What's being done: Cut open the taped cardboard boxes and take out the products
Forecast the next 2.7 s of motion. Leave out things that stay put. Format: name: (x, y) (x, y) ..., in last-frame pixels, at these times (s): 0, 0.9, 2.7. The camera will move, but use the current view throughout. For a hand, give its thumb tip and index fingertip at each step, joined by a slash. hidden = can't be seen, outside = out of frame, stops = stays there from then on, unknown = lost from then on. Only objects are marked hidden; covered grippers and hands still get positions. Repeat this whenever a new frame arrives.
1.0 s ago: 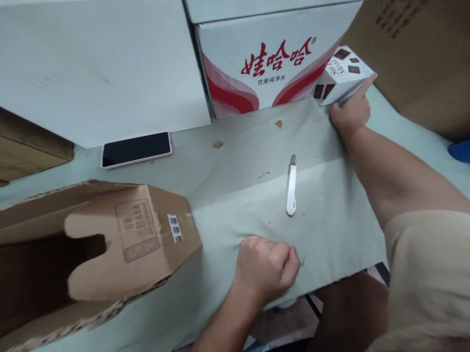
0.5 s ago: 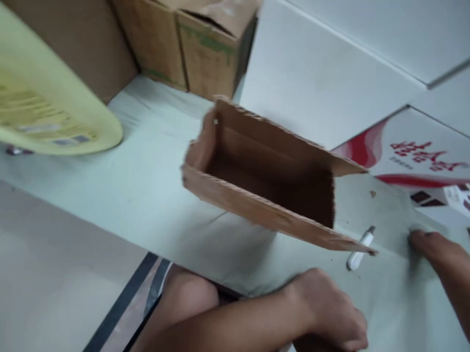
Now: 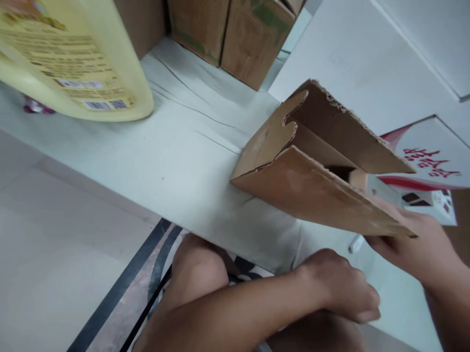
brown cardboard box with notched flap and white label: (316, 166) outside hidden
left hand: (376, 307)/(368, 304) (361, 304)/(341, 300) (344, 249)/(325, 259)
right hand: (369, 222)/(358, 200) outside unknown

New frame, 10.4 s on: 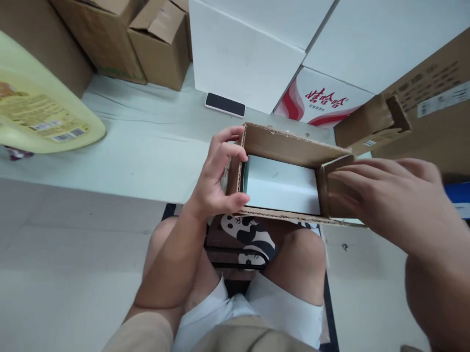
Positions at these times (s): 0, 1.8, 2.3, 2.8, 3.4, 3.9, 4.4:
cardboard box with green coconut print: (290, 174) (227, 159) (188, 124) stops
light blue product box: (282, 186) hidden (340, 166) (331, 189) (309, 143) (381, 98) hidden
left hand: (252, 216)/(244, 165) (188, 145)/(176, 139) unknown

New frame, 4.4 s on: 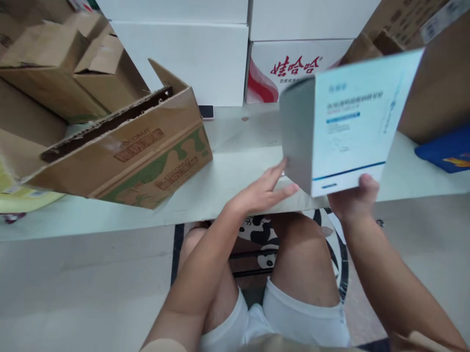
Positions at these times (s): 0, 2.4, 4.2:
cardboard box with green coconut print: (128, 149) (128, 149) (262, 115)
left hand: (295, 186)/(291, 164) (268, 175)/(259, 188) (259, 187)/(261, 194)

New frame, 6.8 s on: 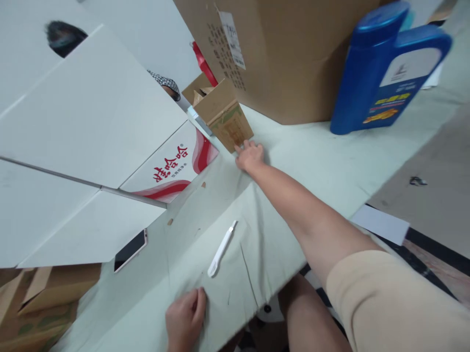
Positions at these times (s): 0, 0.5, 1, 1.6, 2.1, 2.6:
cardboard box with green coconut print: (226, 117) (213, 104) (204, 150) stops
small plain taped cardboard box: (62, 285) (62, 285) (62, 285) (62, 285) (63, 296) outside
right hand: (237, 155)/(235, 147) (227, 142)/(230, 134) (228, 181)/(231, 181) (91, 304)/(85, 294) (51, 331)/(44, 313) outside

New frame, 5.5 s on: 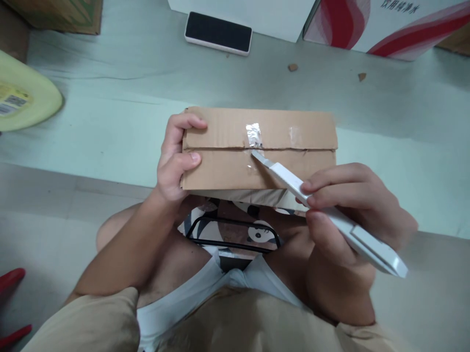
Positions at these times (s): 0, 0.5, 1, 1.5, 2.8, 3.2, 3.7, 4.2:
white utility knife: hidden (306, 209) (317, 206) (443, 200) (340, 140) stops
small plain taped cardboard box: (258, 150) (260, 150) (260, 151) (261, 151) (273, 175) (273, 199) (260, 178) (297, 205)
white product box with black print: hidden hidden hidden hidden (268, 193) (268, 193) (247, 178) (283, 178)
left hand: (202, 166)/(200, 129) (202, 162)/(199, 129) (202, 163)/(200, 129) (199, 166)/(180, 113) (126, 142)/(167, 171) (238, 191)/(217, 188) (252, 157)/(225, 159) (294, 168)/(255, 182)

